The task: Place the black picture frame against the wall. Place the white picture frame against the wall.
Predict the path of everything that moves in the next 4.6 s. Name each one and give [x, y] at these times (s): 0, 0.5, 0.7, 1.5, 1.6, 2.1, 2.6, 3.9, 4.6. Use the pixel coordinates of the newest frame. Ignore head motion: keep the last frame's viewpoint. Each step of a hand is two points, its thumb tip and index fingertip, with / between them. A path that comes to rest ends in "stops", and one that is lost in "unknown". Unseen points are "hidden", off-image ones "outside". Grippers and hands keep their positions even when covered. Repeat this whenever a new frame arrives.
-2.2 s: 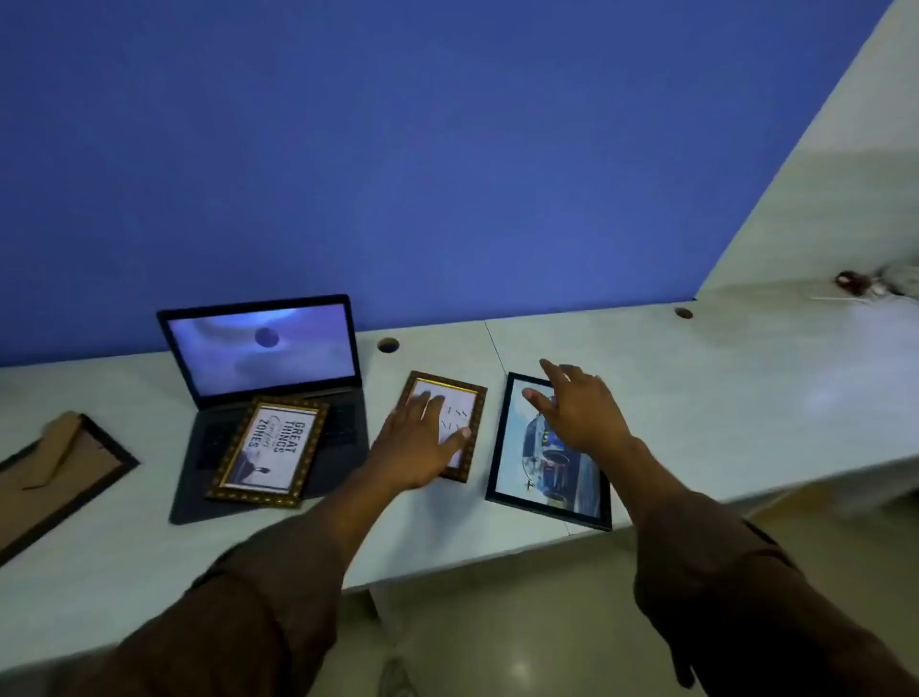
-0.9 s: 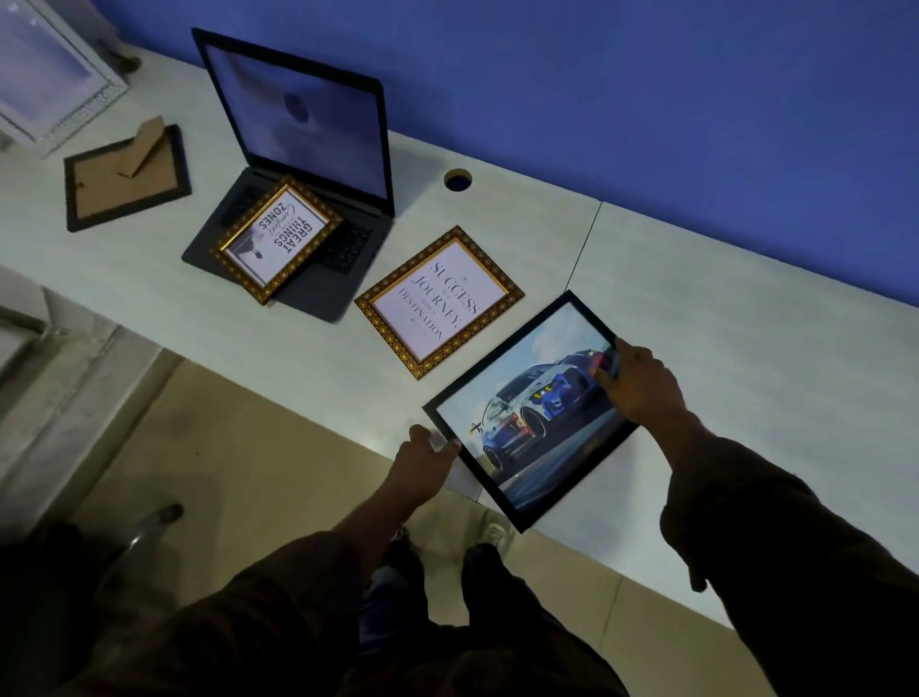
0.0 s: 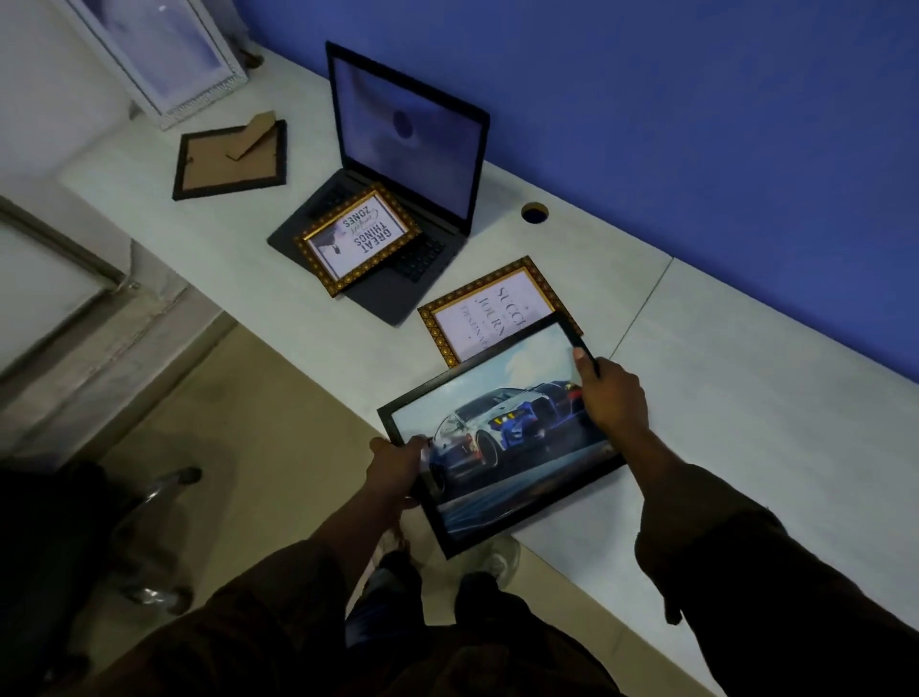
black frame with race car picture: [503, 431] [314, 334] [226, 297] [78, 12] outside outside [312, 3] outside outside
left hand: [428, 437]/[405, 448] [227, 364]/[243, 368] [128, 327]/[157, 328] outside [18, 21]/outside outside outside [235, 5]/[234, 7] [65, 31]/[58, 32]
right hand: [580, 348]/[581, 384] [408, 255]/[420, 293] [325, 218]/[353, 238] outside/[230, 31] outside/[235, 9] outside outside/[381, 24] outside outside

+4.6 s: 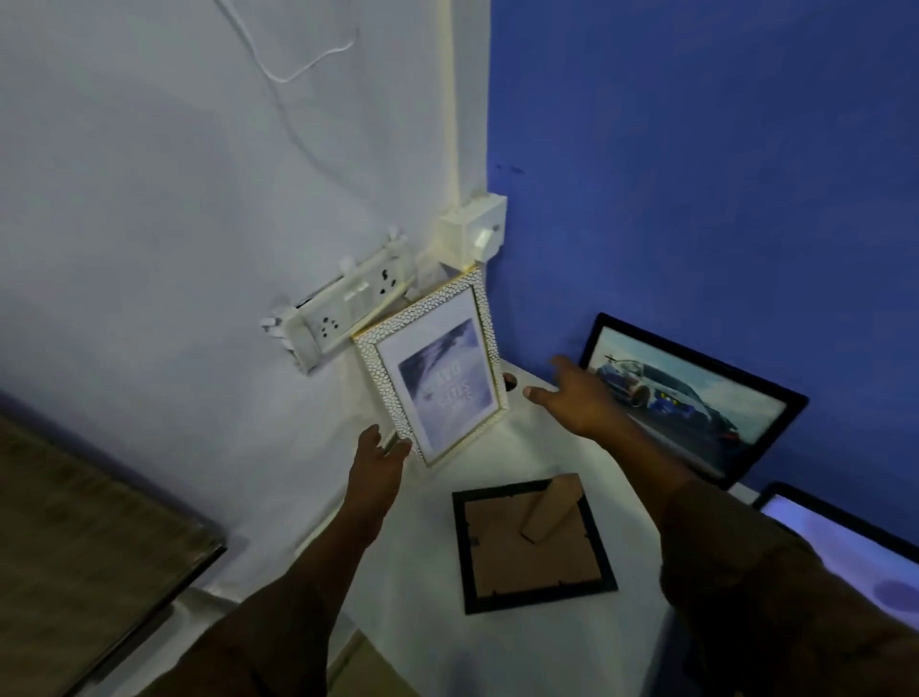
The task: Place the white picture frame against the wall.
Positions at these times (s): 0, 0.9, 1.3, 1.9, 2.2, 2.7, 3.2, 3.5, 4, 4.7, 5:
white patterned 'Small Steps' frame: [438, 374] [443, 365] [527, 396] outside outside outside hidden hidden outside outside outside
left hand: [406, 439]/[379, 424] [394, 418]/[402, 409] [449, 393]/[461, 393] [879, 530]/[893, 532] [881, 580]/[863, 570] outside outside outside outside outside outside
right hand: [524, 387]/[552, 358] [505, 346]/[501, 341] [609, 374]/[608, 368] outside outside unknown

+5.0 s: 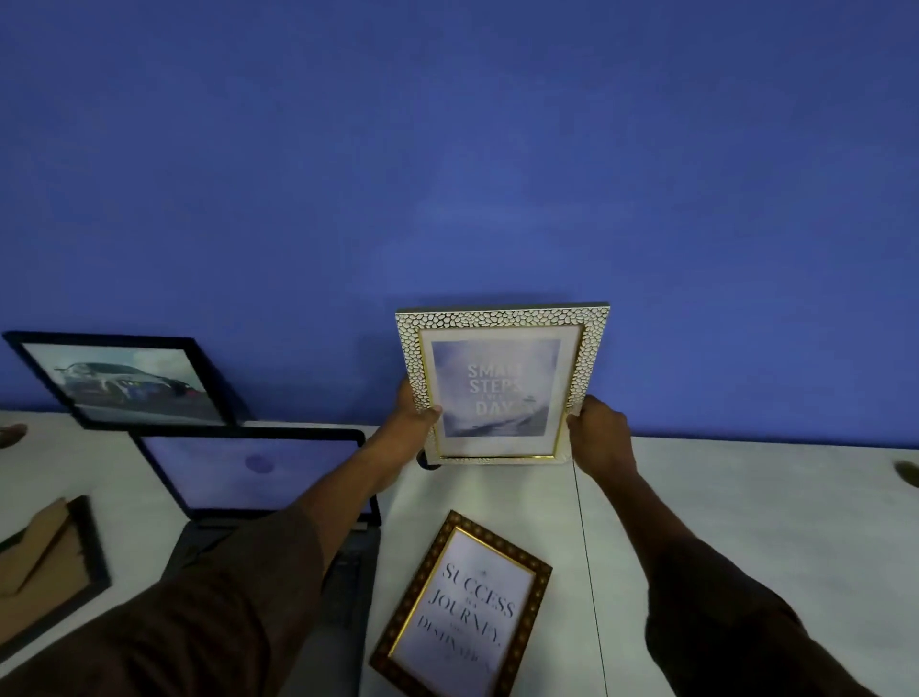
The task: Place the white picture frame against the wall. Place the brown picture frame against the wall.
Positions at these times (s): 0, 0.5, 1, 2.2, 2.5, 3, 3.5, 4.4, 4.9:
brown-gold 'Success is a Journey' frame: [464, 611] [464, 611] [464, 611] [439, 644] [347, 650] outside outside outside outside
left hand: [436, 405]/[424, 370] [456, 396]/[433, 369] [463, 424]/[428, 415] [361, 631]/[379, 629] [253, 669]/[272, 657] outside outside outside outside
right hand: [576, 413]/[579, 419] [562, 408]/[569, 412] [563, 449]/[577, 434] [511, 671]/[500, 683] [420, 646]/[414, 667] outside outside outside outside

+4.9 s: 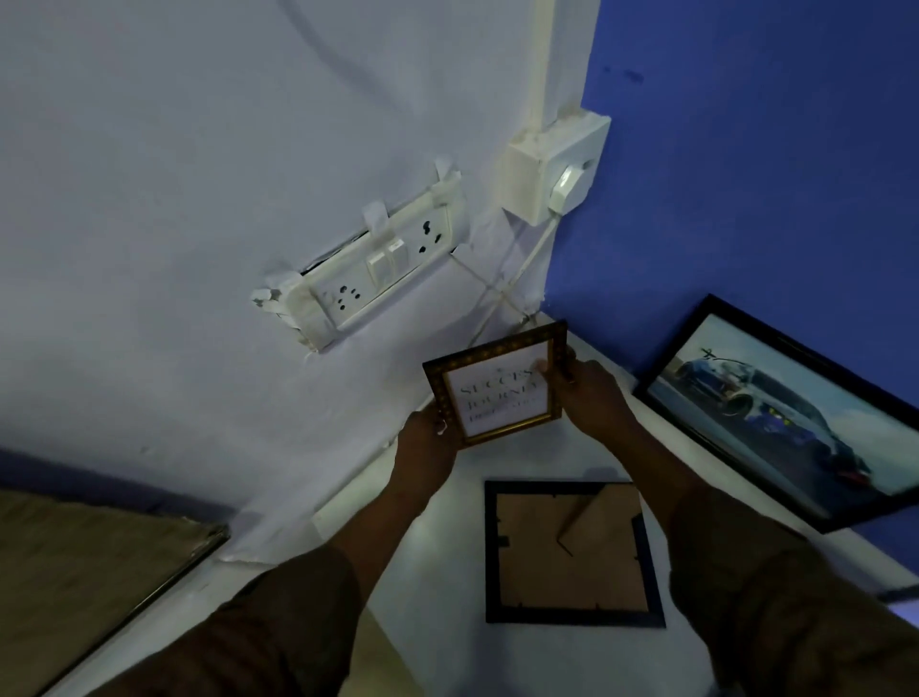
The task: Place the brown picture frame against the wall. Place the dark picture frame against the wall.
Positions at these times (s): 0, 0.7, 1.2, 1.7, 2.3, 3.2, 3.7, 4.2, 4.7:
brown-gold 'Success is a Journey' frame: [501, 387] [482, 369] stops
dark 'Stay Focused' frame: [570, 552] [570, 552] [570, 552] [570, 552] [563, 555] [567, 505] [617, 560] outside outside
left hand: [452, 428]/[463, 415] [444, 412]/[447, 396] [444, 433]/[420, 403] [495, 548]/[460, 523] [505, 553]/[500, 575] [515, 485]/[524, 497] [507, 493]/[521, 539] [602, 663]/[644, 648] outside
right hand: [540, 362]/[541, 375] [540, 335]/[530, 343] [561, 367]/[556, 364] [647, 517]/[656, 502] [639, 570]/[646, 566] [625, 598]/[623, 535] [735, 636]/[713, 605] outside unknown

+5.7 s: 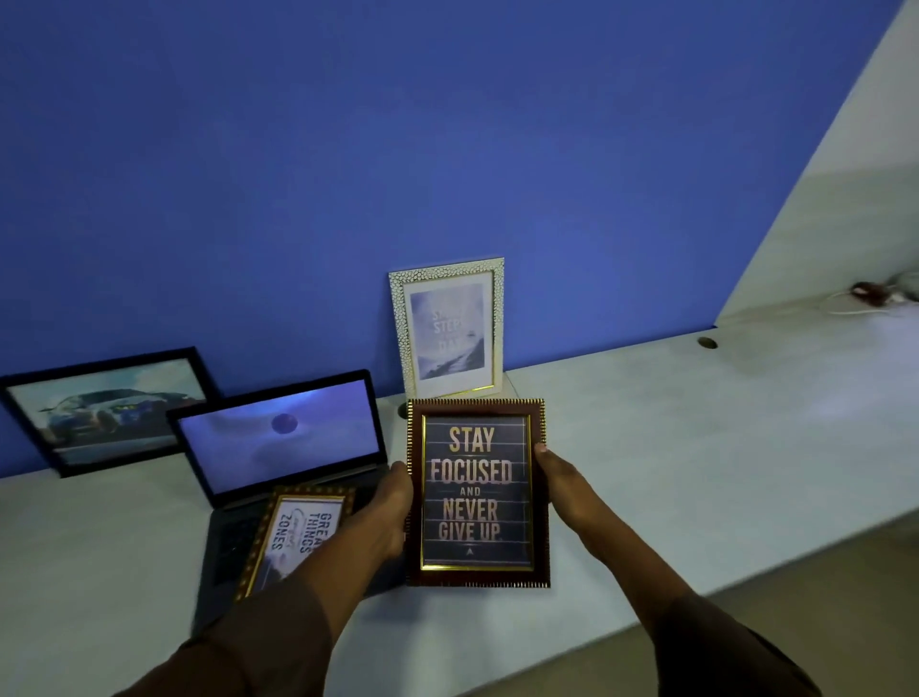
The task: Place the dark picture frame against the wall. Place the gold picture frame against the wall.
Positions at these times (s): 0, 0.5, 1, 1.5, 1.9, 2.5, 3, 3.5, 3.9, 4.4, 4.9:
dark 'Stay Focused' frame: [477, 492] [482, 449] [490, 425] [498, 437] stops
gold 'Great Things' frame: [297, 543] [297, 543] [297, 543] [297, 543] [297, 543] [297, 543] [297, 543] [297, 543] [303, 553] [311, 561] [213, 543]
left hand: [407, 464]/[441, 488] [434, 443]/[458, 457] [444, 430]/[471, 433] [453, 430]/[474, 438] [443, 432]/[471, 434] [425, 438]/[439, 454] [349, 523]/[372, 532] [149, 631]/[195, 629] [219, 570]/[227, 578] [245, 541]/[267, 556] [87, 550]/[162, 536]
right hand: [541, 439]/[514, 455] [533, 401]/[517, 428] [530, 382]/[514, 399] [539, 397]/[520, 415] [539, 404]/[520, 427] [542, 410]/[530, 427] [511, 487]/[505, 480] [357, 539]/[360, 531] [340, 513]/[340, 525] [331, 520]/[324, 527] [215, 463]/[206, 484]

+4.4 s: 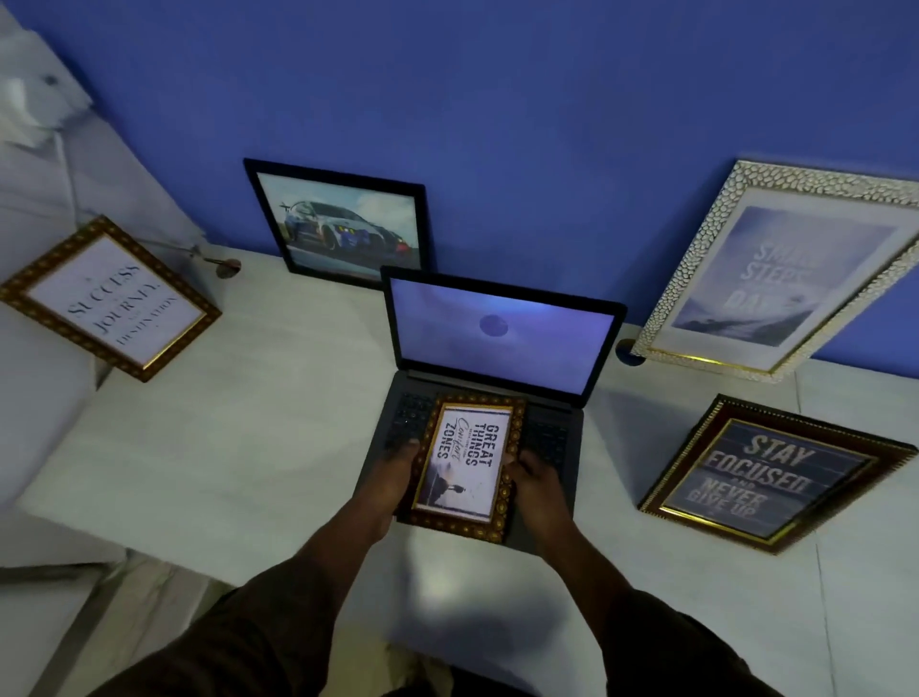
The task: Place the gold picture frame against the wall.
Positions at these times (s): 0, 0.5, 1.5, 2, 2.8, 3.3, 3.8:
gold 'Great Things' frame: [465, 466] [387, 420] [256, 416] [252, 397] [254, 373] [268, 373] [270, 369]
left hand: [417, 439]/[432, 462] [287, 407]/[349, 412] [169, 444]/[215, 426] [172, 416]/[207, 419] [157, 343]/[209, 356] [163, 330]/[220, 351] [144, 344]/[197, 354]
right hand: [505, 460]/[494, 461] [416, 370]/[400, 386] [224, 337]/[224, 362] [164, 313]/[169, 337] [183, 328]/[187, 338] [217, 339]/[225, 342] [219, 333]/[224, 337]

